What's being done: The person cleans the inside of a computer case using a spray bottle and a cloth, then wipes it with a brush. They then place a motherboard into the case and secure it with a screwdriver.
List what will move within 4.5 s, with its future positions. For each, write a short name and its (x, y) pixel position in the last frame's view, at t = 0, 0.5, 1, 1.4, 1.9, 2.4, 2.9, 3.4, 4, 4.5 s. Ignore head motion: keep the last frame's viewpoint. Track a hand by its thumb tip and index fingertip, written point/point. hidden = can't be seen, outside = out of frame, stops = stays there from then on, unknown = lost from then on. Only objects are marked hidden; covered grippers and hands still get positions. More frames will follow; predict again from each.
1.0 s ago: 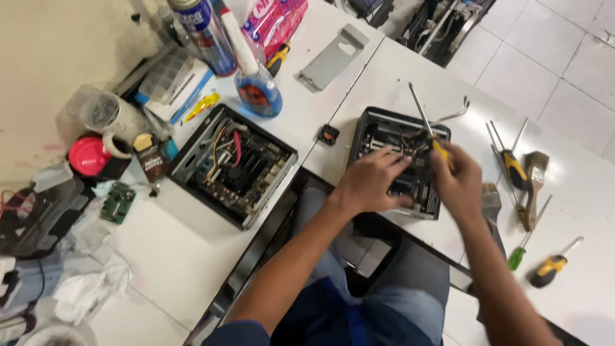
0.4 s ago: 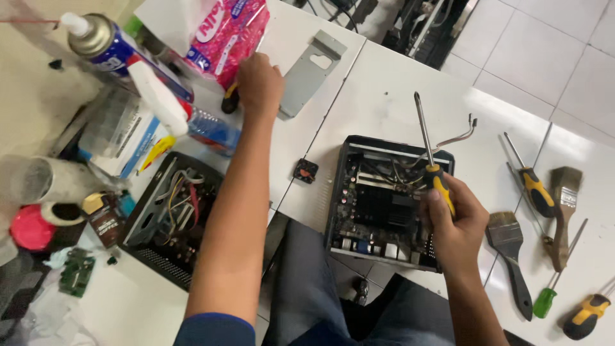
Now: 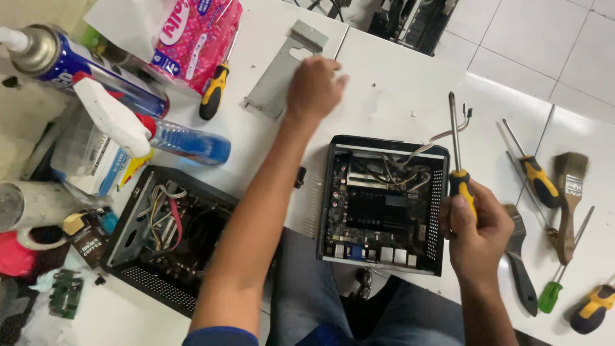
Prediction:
long yellow and black screwdriver: (458, 174) (462, 184) (462, 230) (457, 265) (472, 286) (479, 254) (477, 233) (435, 205) (375, 225) (362, 225)
small screw: (374, 85) (380, 121) (389, 173) (387, 221) (385, 243) (398, 234) (401, 218) (353, 210) (334, 230) (326, 230)
left hand: (339, 74)/(332, 72) (371, 82)/(371, 87) (387, 181)/(384, 161) (384, 234)/(383, 215) (387, 253)/(387, 239) (401, 247)/(404, 227) (404, 279)/(392, 221) (420, 265)/(426, 257) (413, 248)/(425, 245) (412, 246)/(417, 251)
right hand: (460, 197)/(458, 184) (465, 208)/(462, 189) (475, 255)/(477, 226) (471, 291)/(476, 261) (487, 310)/(485, 281) (530, 272)/(523, 256) (531, 238)/(538, 232) (481, 200)/(496, 193) (400, 224)/(411, 218) (385, 225)/(393, 223)

